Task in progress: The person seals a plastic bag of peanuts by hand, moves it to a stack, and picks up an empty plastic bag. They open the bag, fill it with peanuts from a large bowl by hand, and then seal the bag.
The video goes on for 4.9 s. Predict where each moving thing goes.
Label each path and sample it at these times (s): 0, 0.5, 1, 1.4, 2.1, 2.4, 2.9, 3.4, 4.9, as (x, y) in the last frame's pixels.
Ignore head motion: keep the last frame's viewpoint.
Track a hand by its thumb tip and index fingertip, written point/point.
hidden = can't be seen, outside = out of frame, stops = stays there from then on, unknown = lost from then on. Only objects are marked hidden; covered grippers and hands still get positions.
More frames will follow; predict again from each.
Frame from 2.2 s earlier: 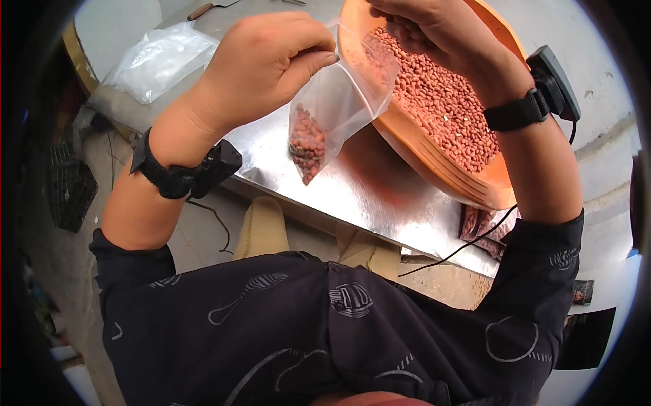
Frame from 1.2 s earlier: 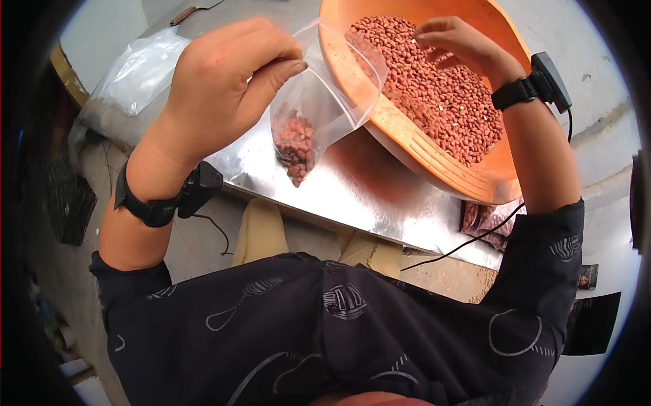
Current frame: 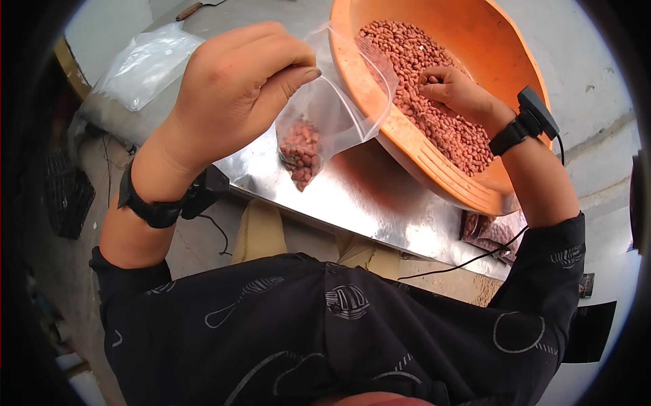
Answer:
clear zip bag of peanuts: (328, 106) (320, 126) (316, 133) (339, 104) (336, 91) (331, 101) (325, 116) (312, 139) (282, 110)
left hand: (299, 71)/(298, 64) (312, 63)/(307, 55) (307, 73)/(304, 67) (303, 76)/(300, 70) (297, 77)/(299, 65) (300, 77)/(300, 68) (308, 70)/(307, 65) (316, 74)/(312, 67) outside
right hand: (419, 89)/(420, 93) (327, 69)/(334, 71) (326, 71)/(314, 58) (453, 74)/(454, 75) (428, 95)/(434, 93) (407, 95)/(406, 95) (400, 20)/(392, 25) (311, 74)/(320, 80) (351, 25)/(358, 25)

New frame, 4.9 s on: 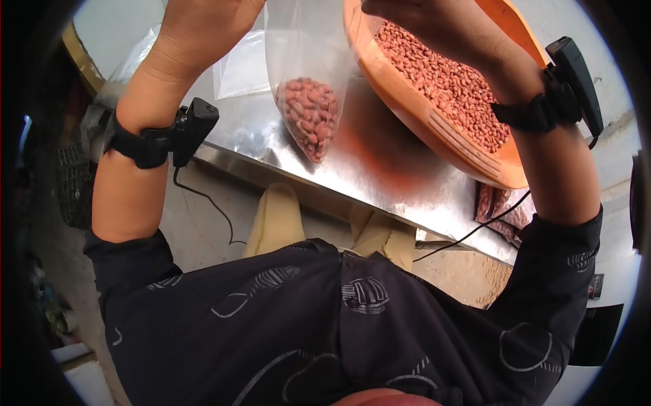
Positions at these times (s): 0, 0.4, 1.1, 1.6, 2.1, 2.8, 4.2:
clear zip bag of peanuts: (309, 73) (333, 75) (347, 67) (347, 70) (344, 84) (344, 92) (338, 87)
left hand: outside (304, 16)/(301, 11) (322, 59)/(337, 32) (327, 57)/(332, 48) (325, 54)/(330, 44) (317, 58)/(326, 30) (330, 159)/(283, 94)
right hand: (368, 4)/(373, 5) (391, 41)/(397, 41) (403, 94)/(397, 69) (430, 76)/(431, 77) (350, 26)/(360, 29) (389, 10)/(385, 16) (414, 26)/(411, 31)

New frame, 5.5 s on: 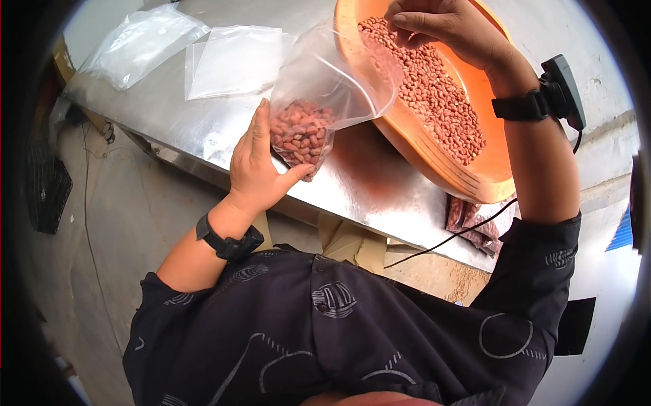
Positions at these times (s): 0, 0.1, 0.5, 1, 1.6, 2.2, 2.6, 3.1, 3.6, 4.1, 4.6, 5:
right hand: (396, 21)/(391, 23) (414, 40)/(410, 42) (434, 138)/(428, 121) (380, 91)/(370, 84) (388, 35)/(381, 33) (336, 82)/(330, 67) (420, 84)/(417, 68) (407, 114)/(400, 85) (384, 91)/(379, 83) (406, 32)/(406, 27) (363, 67)/(362, 61) (348, 77)/(330, 59)

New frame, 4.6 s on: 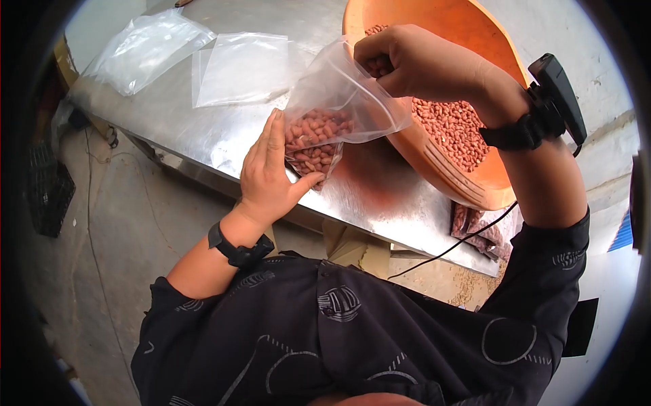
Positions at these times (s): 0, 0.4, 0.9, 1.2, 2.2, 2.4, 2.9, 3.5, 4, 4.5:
right hand: (374, 79)/(373, 73) (360, 89)/(341, 71) (431, 107)/(427, 95) (466, 158)/(457, 136) (421, 86)/(421, 78) (418, 61)/(414, 48) (359, 99)/(360, 89) (381, 67)/(373, 61) (443, 141)/(437, 121) (386, 97)/(381, 84)

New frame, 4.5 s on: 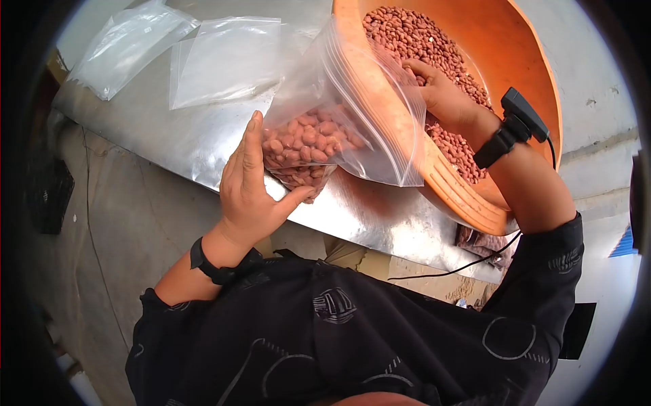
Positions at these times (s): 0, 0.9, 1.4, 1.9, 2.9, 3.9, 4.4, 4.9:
right hand: (393, 94)/(387, 75) (449, 66)/(450, 69) (366, 93)/(350, 77) (350, 97)/(332, 73) (390, 92)/(386, 66) (384, 92)/(376, 66) (362, 102)/(331, 87) (429, 59)/(418, 47)

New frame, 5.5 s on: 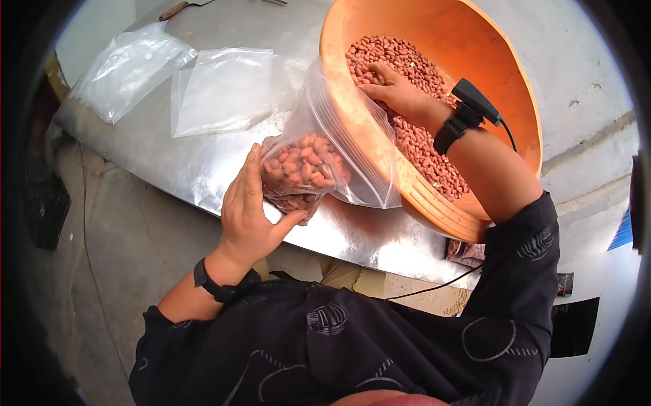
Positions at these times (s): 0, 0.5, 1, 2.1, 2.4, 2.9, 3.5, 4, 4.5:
clear zip bag of peanuts: (323, 150) (320, 148) (321, 150) (320, 153) (321, 151) (317, 153) (313, 155) stops
right hand: (357, 91)/(362, 72) (387, 100)/(387, 100) (418, 119)/(420, 122) (343, 106)/(336, 91) (415, 130)/(413, 112) (387, 148)/(379, 117) (408, 122)/(409, 124) (373, 125)/(365, 127) (331, 142)/(327, 130)

